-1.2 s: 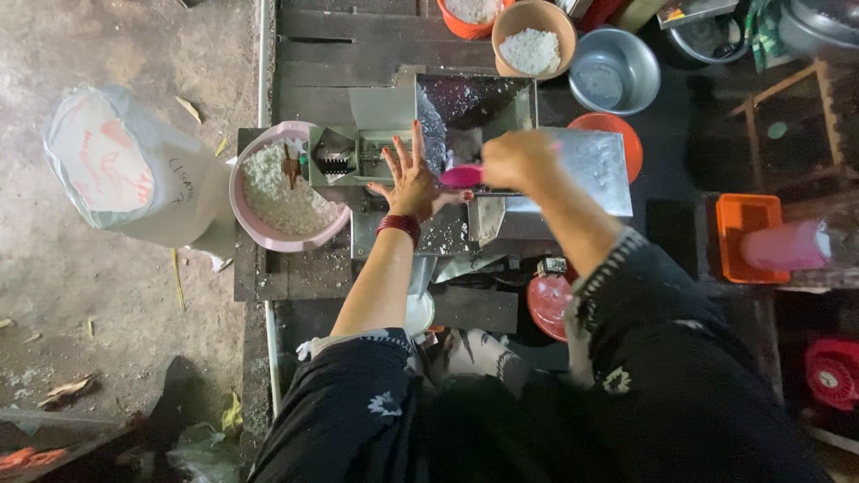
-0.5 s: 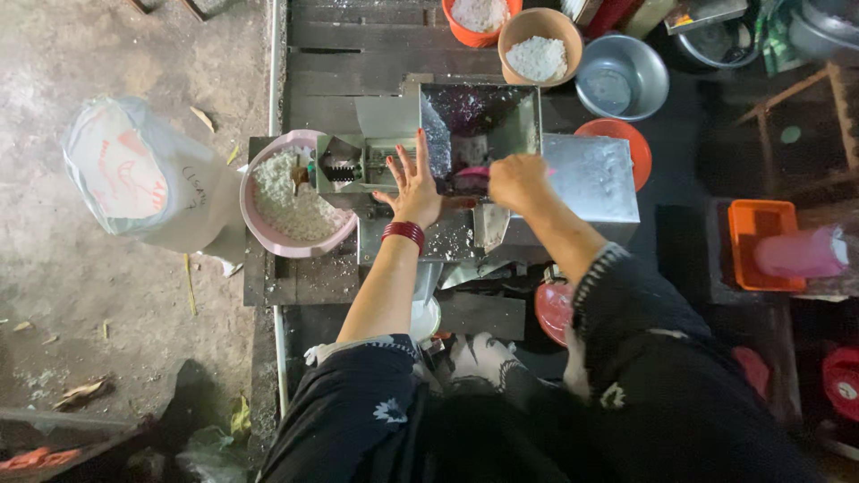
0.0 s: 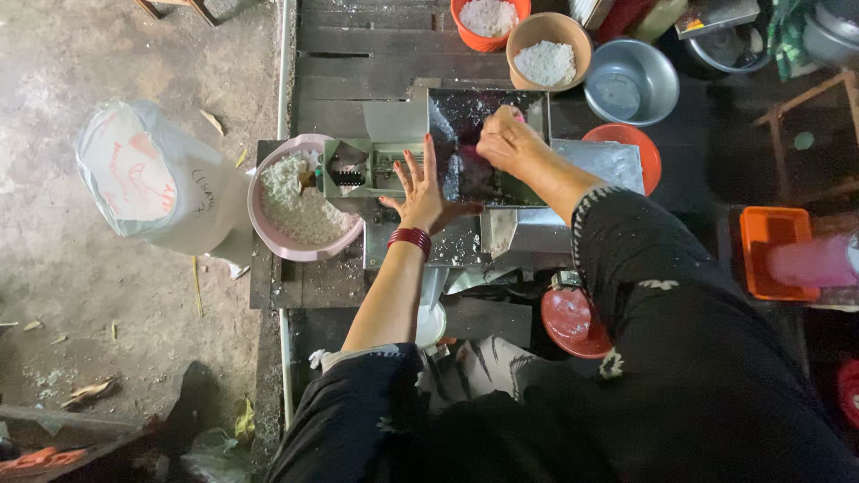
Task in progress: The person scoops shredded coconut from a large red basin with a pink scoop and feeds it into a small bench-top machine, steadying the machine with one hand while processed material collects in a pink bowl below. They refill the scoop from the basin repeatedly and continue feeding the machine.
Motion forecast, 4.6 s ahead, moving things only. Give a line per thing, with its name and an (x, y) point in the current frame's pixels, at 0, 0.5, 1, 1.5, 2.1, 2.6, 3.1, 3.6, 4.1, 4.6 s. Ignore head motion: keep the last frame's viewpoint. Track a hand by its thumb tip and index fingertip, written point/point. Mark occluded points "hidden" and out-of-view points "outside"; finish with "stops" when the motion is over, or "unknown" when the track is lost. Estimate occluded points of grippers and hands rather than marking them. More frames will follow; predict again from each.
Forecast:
pink plastic scoop: (478, 140) (478, 165) (497, 172) (495, 150) (487, 188) (493, 141) (480, 188) (483, 159) stops
right hand: (492, 135)/(498, 135) (492, 138)/(500, 139) (510, 165)/(514, 169) (511, 166)/(514, 167) (510, 185)/(515, 184) (508, 160)/(512, 160) (500, 183)/(504, 185) (503, 164)/(506, 168) (506, 176)/(510, 177) (503, 176)/(507, 180)

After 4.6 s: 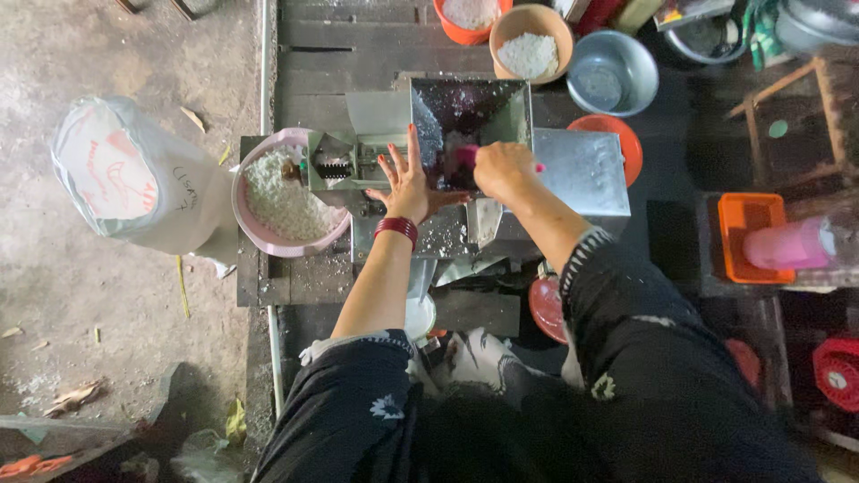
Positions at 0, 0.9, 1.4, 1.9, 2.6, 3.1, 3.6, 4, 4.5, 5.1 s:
pink plastic scoop: (470, 156) (475, 161) (494, 127) (468, 133) (466, 130) (485, 176) (482, 174) (477, 166) (491, 119) (488, 159)
right hand: (487, 166)/(490, 169) (499, 167)/(505, 172) (507, 146)/(513, 146) (491, 160)/(490, 158) (474, 130)/(481, 127) (510, 172)/(511, 172) (509, 184)/(508, 185) (504, 187)/(499, 182) (509, 143)/(512, 144) (503, 173)/(502, 175)

